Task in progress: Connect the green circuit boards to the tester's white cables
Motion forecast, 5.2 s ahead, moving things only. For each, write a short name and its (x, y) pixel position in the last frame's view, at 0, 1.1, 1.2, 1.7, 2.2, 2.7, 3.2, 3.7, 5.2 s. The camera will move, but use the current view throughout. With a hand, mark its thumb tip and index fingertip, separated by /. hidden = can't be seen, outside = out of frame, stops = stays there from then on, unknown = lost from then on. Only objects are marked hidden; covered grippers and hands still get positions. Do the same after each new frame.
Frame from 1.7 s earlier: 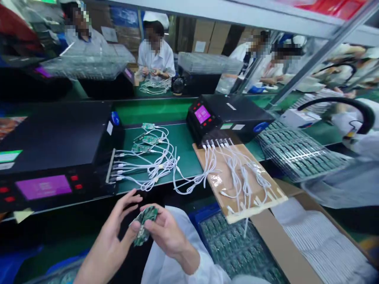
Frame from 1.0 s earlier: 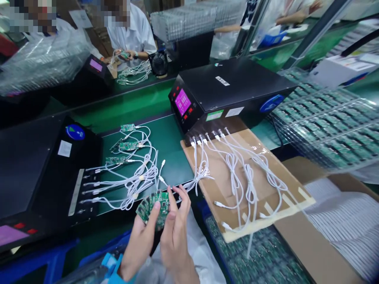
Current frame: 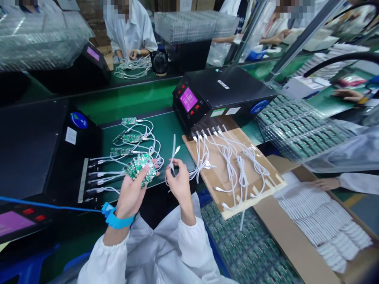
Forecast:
bunch of green circuit boards: (142, 168) (150, 161) (149, 162) (152, 161) (152, 162) (148, 164) (152, 163) (149, 151) (170, 160)
white tester cable: (191, 173) (191, 172) (191, 172) (190, 173) (190, 173) (191, 173) (191, 172) (173, 183) (174, 194)
left hand: (154, 166)/(151, 160) (159, 157)/(155, 146) (159, 159)/(155, 144) (146, 148)/(153, 147) (142, 147)/(151, 148) (145, 153)/(151, 151) (142, 149)/(151, 150) (140, 132)/(148, 136) (182, 151)/(178, 161)
right hand: (169, 168)/(170, 161) (172, 172)/(166, 172) (170, 174)/(165, 176) (170, 175)/(164, 176) (169, 176)/(164, 178) (171, 174)/(166, 175) (175, 172)/(167, 173) (180, 153)/(176, 152) (185, 158)/(181, 156)

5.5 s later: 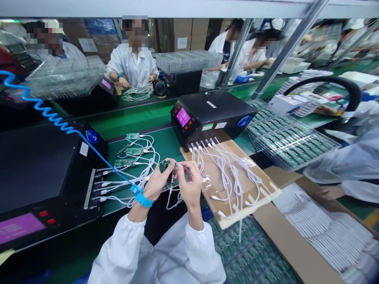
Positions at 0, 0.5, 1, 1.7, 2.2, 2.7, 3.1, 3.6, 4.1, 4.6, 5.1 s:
bunch of green circuit boards: (167, 167) (168, 168) (164, 170) (163, 160) (168, 157) (173, 155) (172, 158) stops
white tester cable: (200, 163) (200, 163) (195, 178) (199, 177) (202, 173) (206, 173) (203, 176) stops
left hand: (177, 160)/(176, 169) (179, 160)/(178, 169) (171, 155)/(171, 162) (173, 154)/(171, 154) (173, 156)/(173, 155) (179, 145)/(179, 146) (175, 150)/(178, 148) (174, 149)/(175, 148) (174, 149)/(173, 148) stops
right hand: (180, 166)/(176, 166) (179, 166)/(176, 165) (189, 192)/(179, 183) (185, 185)/(182, 181) (193, 178)/(189, 176) (193, 179)/(189, 172) (186, 184)/(181, 179) (187, 184)/(182, 177) (186, 185)/(181, 177) (187, 183)/(183, 176) (186, 180)/(182, 175)

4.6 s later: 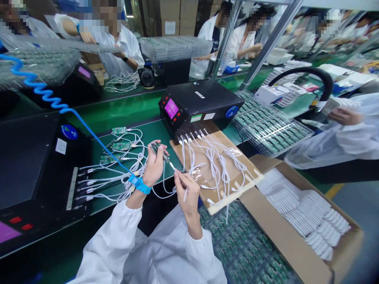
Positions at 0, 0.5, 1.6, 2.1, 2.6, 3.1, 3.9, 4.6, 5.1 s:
bunch of green circuit boards: (158, 151) (160, 152) (167, 161) (170, 162) (170, 162) (170, 162) (170, 161) (155, 154) (142, 164)
white tester cable: (190, 169) (190, 169) (177, 186) (176, 187) (176, 187) (176, 187) (177, 185) (184, 174) (184, 174)
left hand: (163, 144)/(160, 143) (162, 143)/(160, 142) (171, 153)/(174, 150) (174, 157)/(176, 152) (176, 157)/(177, 152) (175, 153)/(177, 151) (178, 148)/(180, 150) (157, 139)/(162, 146) (144, 156)/(147, 151)
right hand: (176, 176)/(172, 169) (175, 173)/(171, 168) (179, 156)/(177, 150) (181, 156)/(179, 157) (182, 156)/(179, 158) (183, 155)/(180, 157) (183, 169)/(187, 159) (176, 178)/(173, 180) (167, 174)/(167, 176)

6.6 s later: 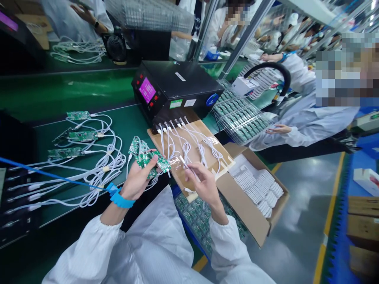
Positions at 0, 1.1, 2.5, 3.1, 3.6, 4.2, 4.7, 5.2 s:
bunch of green circuit boards: (151, 161) (147, 160) (156, 163) (157, 165) (160, 166) (149, 173) (161, 178) (158, 173)
green circuit board: hidden hidden hidden hidden hidden (165, 175) (178, 179) (178, 178)
white tester cable: (186, 151) (184, 155) (175, 146) (170, 151) (173, 150) (184, 156) (192, 156) (194, 150)
white tester cable: (203, 155) (203, 155) (203, 155) hidden hidden (203, 162) (205, 164) (206, 164)
left hand: (161, 154)/(156, 151) (159, 153)/(151, 147) (165, 154)/(168, 155) (168, 163)/(169, 159) (167, 159)/(170, 160) (162, 166)/(163, 164) (175, 176)/(174, 171) (163, 158)/(167, 157)
right hand: (187, 170)/(184, 167) (181, 170)/(177, 170) (173, 156)/(170, 157) (174, 162)/(174, 159) (175, 164)/(173, 163) (211, 192)/(198, 184) (202, 197)/(196, 198) (203, 190)/(200, 186)

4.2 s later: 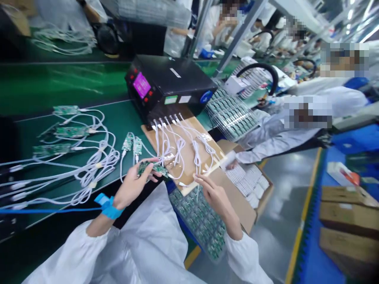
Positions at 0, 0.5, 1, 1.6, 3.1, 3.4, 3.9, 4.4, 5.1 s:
bunch of green circuit boards: (145, 169) (156, 173) (153, 168) (169, 162) (174, 169) (176, 168) (176, 168) (176, 169) (184, 169)
green circuit board: (160, 170) (173, 174) (172, 171) stops
white tester cable: (179, 151) (183, 151) (183, 145) stops
white tester cable: (197, 158) (199, 160) (199, 160) (195, 158) (198, 151) (198, 150) (197, 150) (196, 159) (204, 151)
left hand: (157, 161)/(159, 159) (170, 170)/(169, 166) (159, 154)/(163, 153) (173, 152)/(171, 145) (187, 165)/(187, 157) (185, 162)/(190, 159) (188, 164)/(191, 162) (185, 160)/(189, 162) (185, 154)/(189, 159)
right hand: (205, 186)/(193, 179) (196, 191)/(190, 192) (198, 184)/(194, 181) (183, 182)/(179, 179) (188, 162)/(185, 160) (190, 164)/(187, 165) (187, 166)/(184, 165) (192, 190)/(188, 188) (200, 181)/(199, 175)

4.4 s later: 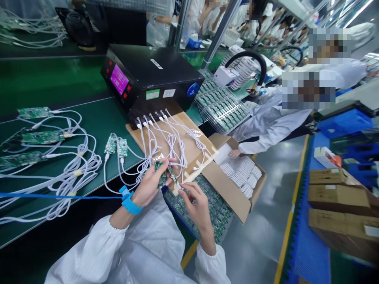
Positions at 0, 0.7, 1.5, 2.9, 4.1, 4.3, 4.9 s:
bunch of green circuit boards: (162, 170) (170, 170) (187, 156) (197, 158) stops
white tester cable: (183, 158) (192, 149) stops
white tester cable: (199, 144) (203, 144) (209, 146) (203, 145) (212, 142) stops
left hand: (170, 160)/(176, 162) (170, 154)/(175, 158) (191, 147)/(185, 149) (195, 150)/(195, 152) (200, 151)/(197, 151) (202, 152)/(197, 152) (205, 154)/(198, 152)
right hand: (181, 191)/(178, 188) (190, 180)/(190, 173) (199, 170)/(193, 161) (224, 151)/(219, 149) (203, 149)/(191, 142) (205, 150)/(191, 144) (203, 150)/(190, 146)

